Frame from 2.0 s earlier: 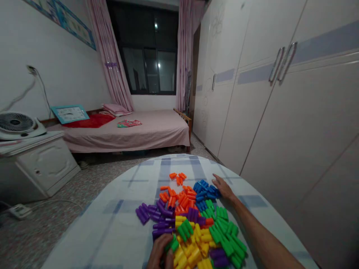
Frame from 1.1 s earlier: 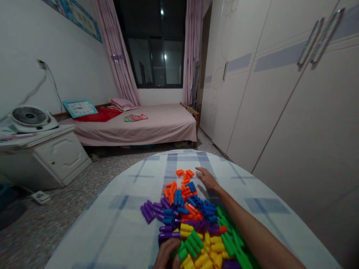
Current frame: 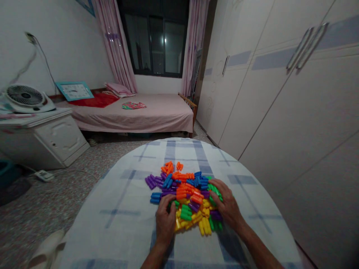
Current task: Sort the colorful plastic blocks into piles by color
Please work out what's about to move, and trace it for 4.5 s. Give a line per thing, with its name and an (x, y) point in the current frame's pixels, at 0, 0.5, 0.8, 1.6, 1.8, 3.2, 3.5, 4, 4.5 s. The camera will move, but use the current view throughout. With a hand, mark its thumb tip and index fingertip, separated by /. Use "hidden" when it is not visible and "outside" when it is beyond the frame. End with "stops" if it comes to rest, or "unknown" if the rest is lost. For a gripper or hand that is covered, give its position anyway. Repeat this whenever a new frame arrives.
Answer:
pile of colorful plastic blocks: (188, 198) (187, 198) (182, 199) (187, 203) (184, 204) (181, 202) (182, 199) (180, 205) (182, 206)
left hand: (173, 203)/(176, 199) (173, 199)/(171, 190) (170, 199)/(171, 190) (169, 199)/(171, 190) (169, 199)/(171, 190) outside/(192, 236) (183, 233)/(184, 208) (173, 164)/(172, 160) (185, 172)/(182, 168)
right hand: (213, 194)/(209, 185) (213, 192)/(211, 185) (189, 194)/(186, 186) (201, 176)/(197, 176) (195, 177)/(190, 177) (214, 205)/(210, 198) (214, 205)/(210, 199) (214, 206)/(210, 202) (214, 206)/(209, 203)

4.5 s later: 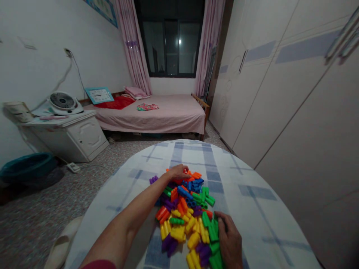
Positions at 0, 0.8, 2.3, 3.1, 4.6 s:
left hand: (191, 177)/(188, 173) (159, 177)/(159, 173) (218, 246)/(219, 242) outside/(157, 229) (190, 189)/(191, 183)
right hand: (220, 220)/(215, 215) (220, 219)/(214, 214) (228, 219)/(221, 214) (223, 220)/(218, 215) (197, 184)/(193, 178)

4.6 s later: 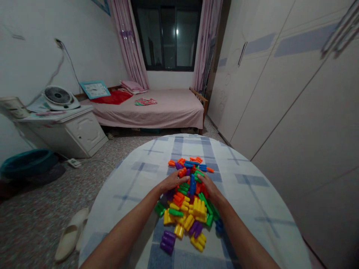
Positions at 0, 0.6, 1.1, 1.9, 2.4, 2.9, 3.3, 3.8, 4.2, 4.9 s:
purple block: hidden hidden hidden hidden hidden hidden hidden hidden (180, 249) (159, 234)
left hand: (191, 178)/(192, 174) (156, 205)/(154, 188) (185, 206)/(182, 184) (151, 263)/(154, 219) (172, 199)/(173, 185) unknown
right hand: (198, 173)/(194, 169) (232, 212)/(229, 203) unknown

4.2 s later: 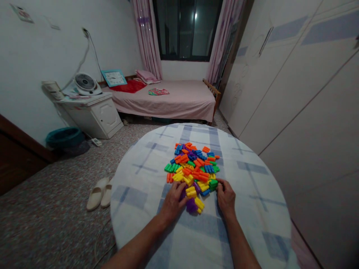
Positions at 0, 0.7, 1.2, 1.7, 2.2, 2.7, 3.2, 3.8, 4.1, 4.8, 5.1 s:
purple block: (183, 194) (167, 183) (144, 171) (146, 168) stops
purple block: hidden (166, 187) (157, 184) (147, 180) stops
purple block: (191, 206) (191, 206) (191, 206) (193, 206) (168, 187) (148, 172) (153, 165) stops
orange block: (170, 178) (170, 178) (170, 178) (170, 178) (170, 178) (170, 178) (170, 178) (172, 175) (173, 158) (168, 156) (167, 153)
left hand: (186, 198)/(189, 185) (169, 185)/(172, 183) (147, 176)/(147, 169) (195, 212)/(198, 201) (201, 190)/(204, 185) (153, 172)/(152, 167) (157, 168)/(154, 160) (171, 176)/(173, 172) (173, 160)/(174, 155) (173, 157)/(170, 155) (174, 145)/(171, 140)

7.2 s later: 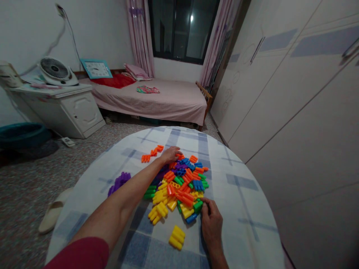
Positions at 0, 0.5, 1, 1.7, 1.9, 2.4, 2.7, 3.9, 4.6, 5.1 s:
orange block: (179, 155) (165, 152) (164, 149) stops
blue block: hidden (155, 170) (157, 168) (151, 163) (171, 154) (185, 158) (184, 154) (137, 227) (141, 225) (141, 225)
blue block: hidden hidden hidden hidden hidden hidden hidden (128, 236) (130, 246) (130, 246)
left hand: (177, 157)/(181, 154) (163, 148)/(164, 149) (159, 173)/(165, 162) (154, 166)/(156, 161) (172, 156)/(173, 151) (185, 163)/(187, 159) (184, 157)/(187, 153) (138, 233)/(143, 216) (152, 184)/(153, 178) (147, 170)/(152, 172)

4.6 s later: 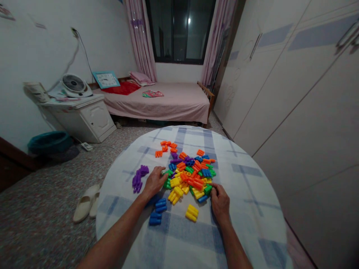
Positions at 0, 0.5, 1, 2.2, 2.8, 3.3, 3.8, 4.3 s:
blue block: (203, 199) (203, 199) (205, 199) (215, 197) (155, 214) stops
green block: (208, 190) (207, 190) (212, 189) (222, 204) (171, 211) stops
left hand: (167, 174)/(167, 169) (162, 162)/(165, 164) (168, 167)/(170, 168) stops
right hand: (214, 188)/(210, 185) (211, 189)/(209, 184) (207, 187)/(210, 183) (212, 199)/(211, 196) (195, 184)/(194, 176) (208, 179)/(207, 175) (191, 165)/(186, 159) (201, 163)/(201, 158)

